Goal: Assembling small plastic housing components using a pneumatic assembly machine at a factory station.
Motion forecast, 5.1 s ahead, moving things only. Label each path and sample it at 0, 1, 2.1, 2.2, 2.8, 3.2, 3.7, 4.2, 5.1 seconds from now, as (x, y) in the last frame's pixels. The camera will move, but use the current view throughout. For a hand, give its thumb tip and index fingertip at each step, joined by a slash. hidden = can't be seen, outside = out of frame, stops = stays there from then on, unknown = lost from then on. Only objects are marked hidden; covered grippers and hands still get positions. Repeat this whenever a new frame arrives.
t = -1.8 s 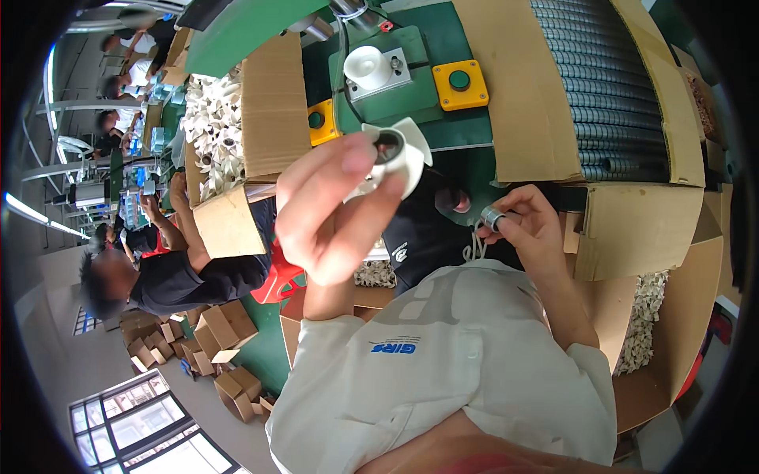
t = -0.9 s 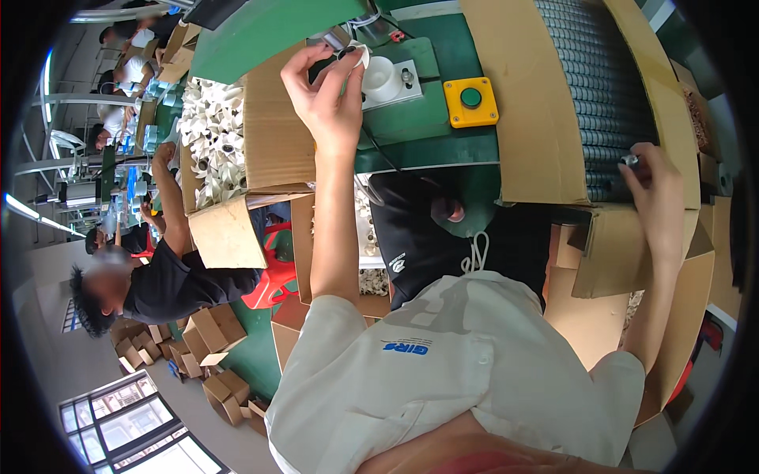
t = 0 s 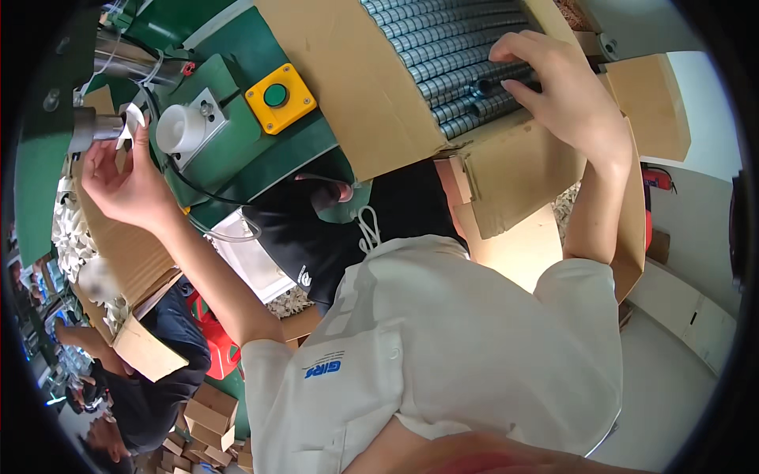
white plastic impeller: (130, 124) (133, 136) (133, 136) (133, 136) (189, 316) (282, 396) hidden hidden hidden
left hand: (139, 121)/(100, 142) (213, 194)/(182, 177) (185, 170)/(169, 171) (174, 151)/(158, 154) (209, 273)/(185, 274) (283, 392)/(284, 393) (178, 349)/(161, 340) (114, 252)/(105, 229) (92, 183)/(93, 175)
right hand: (515, 84)/(503, 63) (486, 221)/(457, 190) (314, 62)/(312, 38) (312, 65)/(310, 39) (366, 299)/(365, 284) (328, 269)/(329, 265) (324, 275)/(329, 269) (344, 254)/(351, 244) (341, 256)/(344, 246)

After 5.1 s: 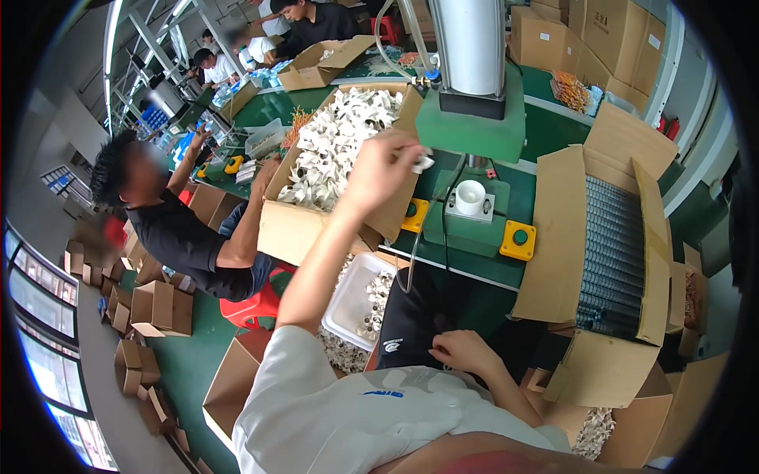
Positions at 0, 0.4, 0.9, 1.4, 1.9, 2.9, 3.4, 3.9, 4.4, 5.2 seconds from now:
white plastic impeller: (421, 161) (469, 181) (516, 243) (477, 203) (479, 169) (470, 170) (470, 170) (470, 170) (470, 170) (459, 214)
left hand: (414, 151)/(414, 148) (461, 170)/(463, 176) (473, 216)/(485, 191) (428, 244)/(434, 230) (401, 294)/(404, 285) (444, 230)/(421, 223) (440, 236)/(420, 230) (424, 227)/(413, 227) (419, 224)/(412, 227) (473, 219)/(469, 208)
right hand: (436, 353)/(442, 350) (433, 362)/(434, 362) (465, 270)/(507, 210) (464, 212)/(479, 190) (477, 169)/(483, 160) (487, 271)/(492, 244) (497, 276)/(507, 246) (498, 267)/(515, 239) (499, 258)/(518, 227) (476, 307)/(483, 288)

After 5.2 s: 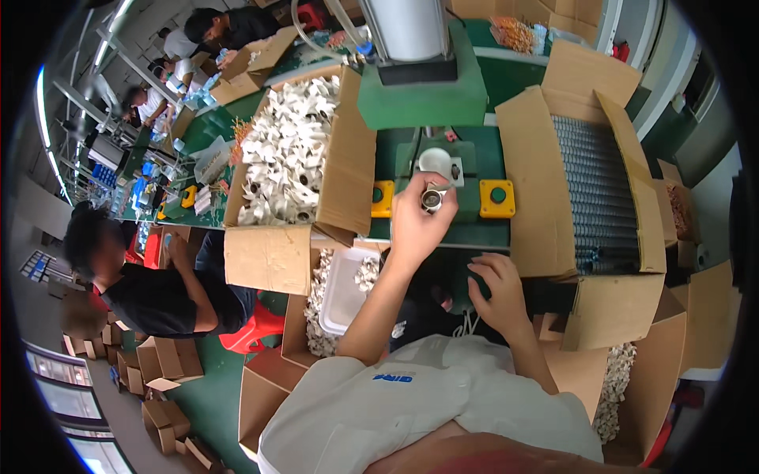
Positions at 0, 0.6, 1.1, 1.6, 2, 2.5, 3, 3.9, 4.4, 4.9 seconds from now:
white plastic impeller: (432, 199) (498, 315) (568, 226) (554, 260) (429, 339) (350, 305) hidden hidden hidden hidden
white plastic impeller: hidden hidden hidden hidden hidden hidden hidden (446, 172) (450, 151) (446, 156)
left hand: (446, 195)/(439, 183) (498, 301)/(498, 299) (542, 231)/(537, 202) (511, 208)/(499, 152) (450, 270)/(426, 248) (360, 304)/(345, 299) (365, 329)/(378, 316) (419, 168)/(400, 140) (436, 144)/(419, 115) (424, 146)/(407, 115)
right hand: (471, 283)/(473, 262) (594, 336)/(592, 340) (621, 334)/(615, 341) (628, 333)/(618, 340) (581, 344)/(575, 349) (620, 294)/(606, 305) (574, 233)/(577, 235) (579, 233)/(581, 232) (575, 231)/(579, 234) (520, 210)/(533, 210)

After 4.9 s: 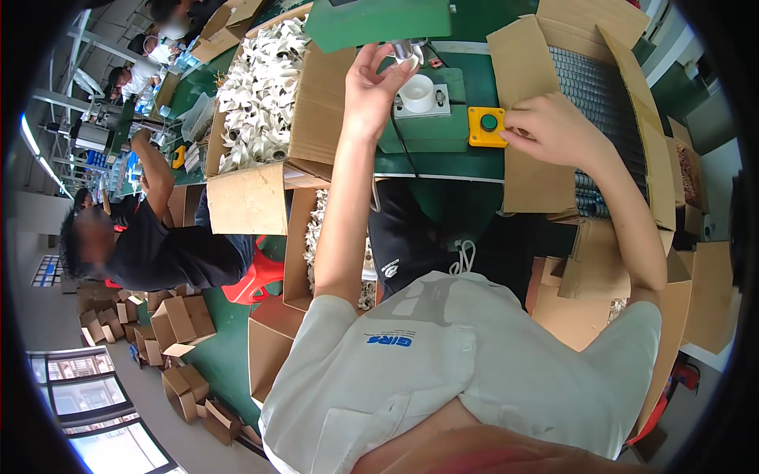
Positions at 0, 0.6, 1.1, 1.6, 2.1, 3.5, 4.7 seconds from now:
white plastic impeller: (406, 59) (394, 66) (394, 66) (314, 178) (258, 279) hidden hidden
left hand: (401, 67)/(383, 40) (372, 136)/(364, 146) (399, 109)/(380, 116) (358, 212)/(361, 213) (321, 249)/(296, 244) (287, 79)/(294, 52) (380, 189)/(336, 122)
right hand: (511, 132)/(526, 133) (497, 123)/(506, 109) (501, 127)/(507, 107) (469, 101)/(455, 84) (418, 39)/(424, 46) (536, 126)/(536, 123) (435, 103)/(403, 144)

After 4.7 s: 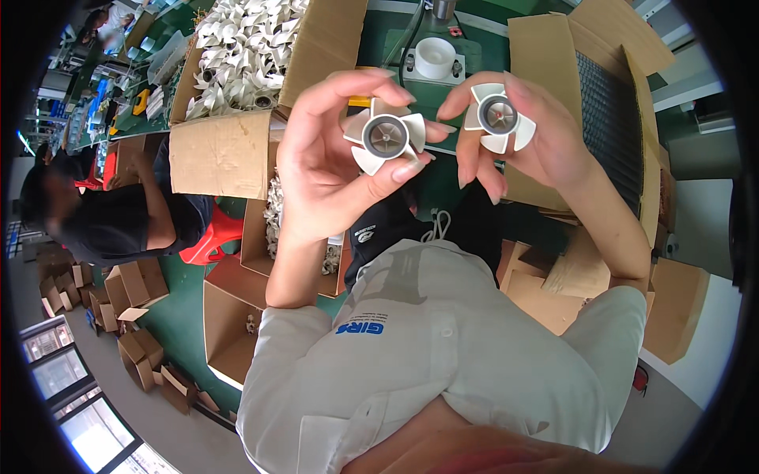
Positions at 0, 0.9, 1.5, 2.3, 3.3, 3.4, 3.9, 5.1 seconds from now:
white plastic impeller: (385, 136) (432, 18) (442, 26) (390, 120) hidden hidden hidden hidden
white plastic impeller: (498, 116) (541, 116) (507, 79) (474, 35) (446, 21) (444, 25) (444, 25) (241, 329)
left hand: (413, 167)/(378, 72) (455, 22)/outside (376, 97)/(365, 99) (403, 115)/(403, 116) (353, 170)/(355, 143) (380, 130)/(375, 107) (373, 99)/(363, 102) (237, 323)/(241, 334)
right hand: (498, 82)/(444, 116) (540, 99)/(515, 109) (503, 105)/(510, 86) (456, 8)/(454, 27) outside/(417, 1) (453, 9)/(445, 19) (506, 106)/(504, 91) (515, 33)/(487, 7)

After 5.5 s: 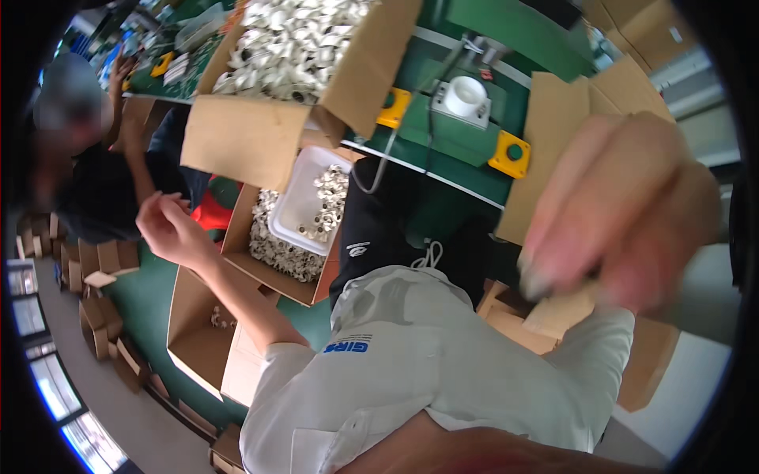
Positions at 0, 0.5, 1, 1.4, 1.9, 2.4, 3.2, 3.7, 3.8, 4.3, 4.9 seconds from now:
white plastic impeller: hidden hidden hidden hidden hidden hidden hidden hidden hidden (382, 75) (487, 145)
left hand: (168, 203)/(164, 194) (251, 90)/(243, 80) (257, 96)/(255, 84) (248, 83)/(254, 66) (266, 74)/(280, 50) (263, 75)/(276, 49) (262, 67)/(274, 43) (261, 65)/(268, 50) (262, 63)/(267, 49) (384, 99)/(391, 46) (454, 130)/(490, 108)
right hand: (556, 244)/(537, 189) (604, 291)/(600, 229) (634, 366)/(643, 321) (630, 427)/(627, 423) (633, 473)/outside (642, 463)/outside (648, 295)/(624, 248) (624, 259)/(595, 139) (623, 289)/(592, 143) (582, 288)/(575, 149) (466, 165)/(513, 110)

